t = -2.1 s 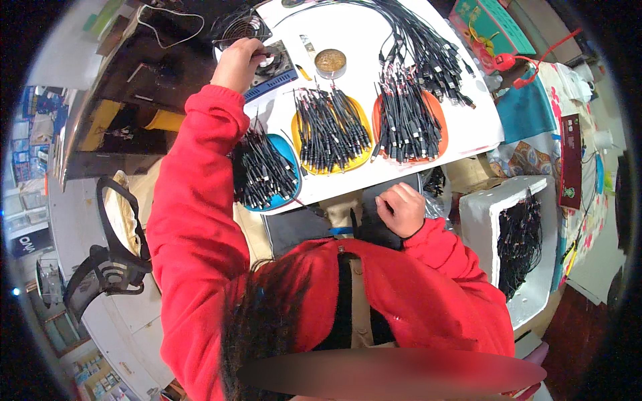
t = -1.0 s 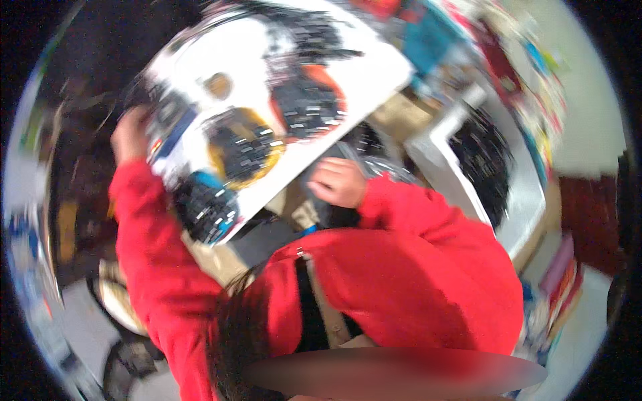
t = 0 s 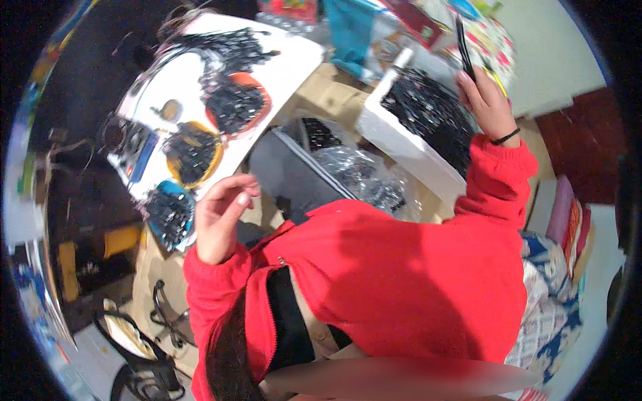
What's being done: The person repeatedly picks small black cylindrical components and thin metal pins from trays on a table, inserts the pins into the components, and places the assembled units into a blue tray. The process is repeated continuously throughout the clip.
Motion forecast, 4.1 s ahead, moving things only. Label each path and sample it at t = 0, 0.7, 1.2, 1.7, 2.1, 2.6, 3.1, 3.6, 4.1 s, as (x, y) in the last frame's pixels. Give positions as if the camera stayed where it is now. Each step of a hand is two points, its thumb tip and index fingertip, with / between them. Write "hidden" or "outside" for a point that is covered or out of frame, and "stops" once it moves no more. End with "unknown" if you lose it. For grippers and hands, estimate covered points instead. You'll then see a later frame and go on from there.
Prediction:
short black connector cable: hidden hidden hidden (173, 217) (192, 233) (216, 249) (225, 253) (227, 255) (209, 220)
short black connector cable: hidden hidden (205, 155) (209, 180) (207, 220) (200, 217) (199, 225) (206, 222) (208, 217)
left hand: (245, 197)/(248, 179) (171, 196)/(166, 207) (158, 208)/(161, 215) (168, 213)/(169, 205) (178, 224)/(183, 216) (200, 229)/(201, 221) (202, 233)/(205, 227) (208, 230)/(209, 223) (213, 224)/(212, 218)
right hand: (460, 78)/(460, 83) (236, 138)/(241, 133) (201, 150)/(211, 143) (221, 191)/(228, 188) (236, 235)/(241, 227) (225, 214)/(227, 207) (209, 206)/(209, 206) (207, 213)/(206, 211) (209, 216)/(210, 210)

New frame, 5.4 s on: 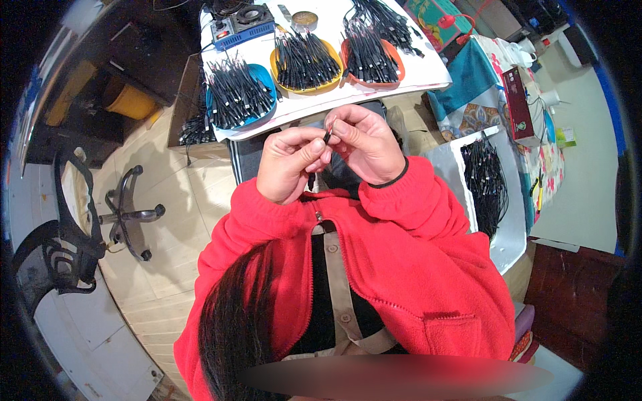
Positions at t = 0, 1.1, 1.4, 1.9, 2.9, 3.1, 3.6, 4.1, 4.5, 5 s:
short black connector cable: (313, 172) (307, 140) (314, 131) (318, 136) (333, 137) (337, 139) (332, 134) (333, 134) (324, 117) (313, 117)
short black connector cable: (327, 137) (311, 119) (313, 98) (320, 114) hidden hidden hidden hidden hidden hidden
short black connector cable: hidden (390, 43) (329, 118) (333, 119) (340, 127) (340, 135) hidden hidden hidden hidden
long black USB cable: hidden hidden hidden hidden hidden hidden hidden hidden (363, 3) outside
left hand: (320, 145)/(330, 137) (311, 125)/(317, 123) (311, 103)/(317, 96) (316, 120)/(320, 113) (327, 141)/(336, 140) (330, 141)/(339, 142) (327, 137)/(336, 135) (333, 140)/(342, 143) (322, 125)/(330, 127) (312, 122)/(320, 124)
right hand: (342, 126)/(333, 124) (391, 40)/(397, 45) (334, 123)/(336, 124) (344, 122)/(348, 111) (351, 128)/(348, 112) (349, 134)/(349, 123) (343, 129)/(338, 130) (347, 113)/(339, 116) (374, 17)/(381, 17) outside/(386, 1)

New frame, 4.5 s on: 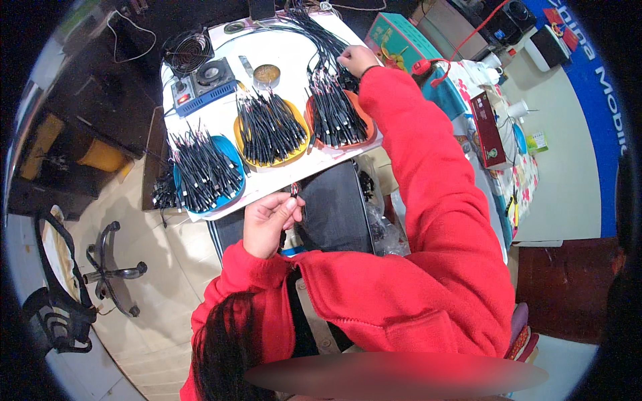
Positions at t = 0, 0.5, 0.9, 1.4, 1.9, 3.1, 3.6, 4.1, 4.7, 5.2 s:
short black connector cable: (295, 192) (284, 194) (292, 200) (279, 194) (288, 232) (311, 264) (314, 248) (319, 252) (329, 255) (339, 265)
long black USB cable: (326, 45) (331, 29) (340, 35) (322, 38) (363, 14) (329, 243) (331, 269) (327, 275) (335, 300) (344, 303)
left hand: (293, 201)/(302, 202) (284, 199)/(292, 200) (291, 204)/(299, 206) (280, 196)/(289, 197) (286, 199)/(297, 200) (305, 263)/(321, 266) (315, 250)/(322, 243) (317, 253)/(317, 244) (325, 258)/(333, 257) (334, 271)/(341, 267)
right hand: (338, 60)/(345, 59) (342, 37)/(350, 38) (354, 42)/(359, 47) (331, 49)/(343, 49) (388, 16)/(387, 27) (341, 230)/(332, 218) (327, 253)/(329, 243) (338, 257)/(345, 251) (344, 259)/(342, 246) (354, 254)/(335, 242)

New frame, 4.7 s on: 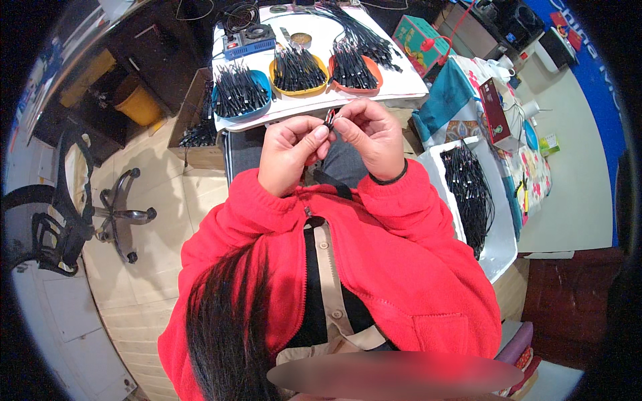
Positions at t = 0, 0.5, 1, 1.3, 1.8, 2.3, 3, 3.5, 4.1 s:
short black connector cable: (328, 124) (336, 138) (336, 140) (333, 140) (337, 145) (331, 155) (336, 151) (336, 152) (331, 165)
long black USB cable: (329, 180) (338, 186) stops
left hand: (325, 129)/(332, 134) (331, 143)/(338, 146) (331, 143)/(339, 147) (331, 143)/(336, 150) (335, 148)/(337, 155) (328, 159)/(330, 166) (327, 157)/(329, 151) (329, 162)/(328, 156) (329, 165)/(334, 167)
right hand: (340, 124)/(339, 116) (349, 124)/(335, 116) (339, 130)/(331, 112) (350, 121)/(338, 129) (341, 133)/(345, 148) (348, 162)/(344, 137) (348, 147)/(343, 151) (344, 151)/(345, 155) (342, 165)/(344, 160)

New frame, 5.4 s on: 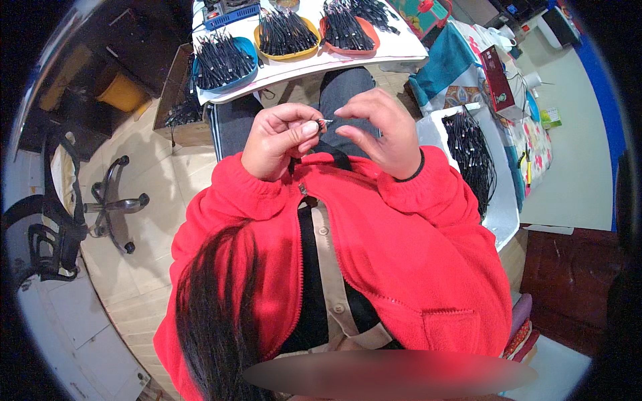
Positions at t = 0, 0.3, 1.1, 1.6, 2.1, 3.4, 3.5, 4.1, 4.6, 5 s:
short black connector cable: (321, 125) (329, 128) (329, 137) (321, 125) (281, 20) (278, 11) (274, 4) (227, 8) (232, 8) outside
long black USB cable: (338, 157) (339, 158) (339, 161) (335, 148) (276, 70) (256, 97) (260, 92) (256, 103) (256, 107) (272, 60)
left hand: (314, 126)/(322, 122) (323, 133)/(327, 126) (320, 141)/(330, 136) (314, 129)/(322, 125) (275, 22)/(277, 22) (276, 8)/(279, 7) (273, 3)/(274, 2) (225, 7)/(225, 5) (228, 7)/(228, 7) outside
right hand: (341, 132)/(345, 114) (337, 127)/(337, 122) (337, 136)/(338, 130) (327, 129)/(334, 116) (315, 80)/(311, 77) (286, 138)/(290, 137) (285, 137)/(290, 138) (287, 136)/(292, 137) (287, 133)/(292, 134) (302, 93)/(298, 97)

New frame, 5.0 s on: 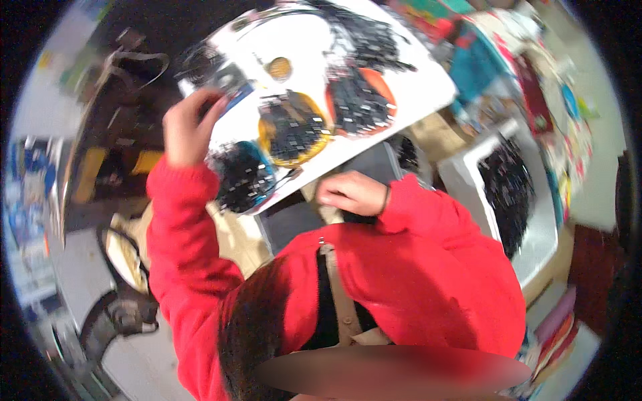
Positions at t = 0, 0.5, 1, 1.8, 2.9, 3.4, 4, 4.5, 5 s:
short black connector cable: (223, 98) (416, 171) (551, 174) (500, 144) hidden hidden hidden hidden hidden
short black connector cable: hidden hidden hidden hidden hidden (235, 149) (219, 157) (229, 172) (253, 197)
short black connector cable: hidden hidden hidden hidden hidden (295, 114) (292, 108) (291, 102) (266, 188)
left hand: (223, 104)/(221, 97) (363, 270)/(369, 249) outside (344, 392)/(357, 396) (247, 152)/(241, 160) (239, 149)/(235, 158) (211, 151)/(220, 149) (223, 161)/(231, 157) (230, 173)/(239, 161)
right hand: (326, 201)/(324, 199) (394, 211)/(373, 187) (548, 194)/(548, 188) (504, 150)/(508, 147) (293, 123)/(304, 116) (294, 114)/(306, 109) (292, 106)/(303, 103) (291, 104)/(301, 102) (278, 195)/(280, 192)

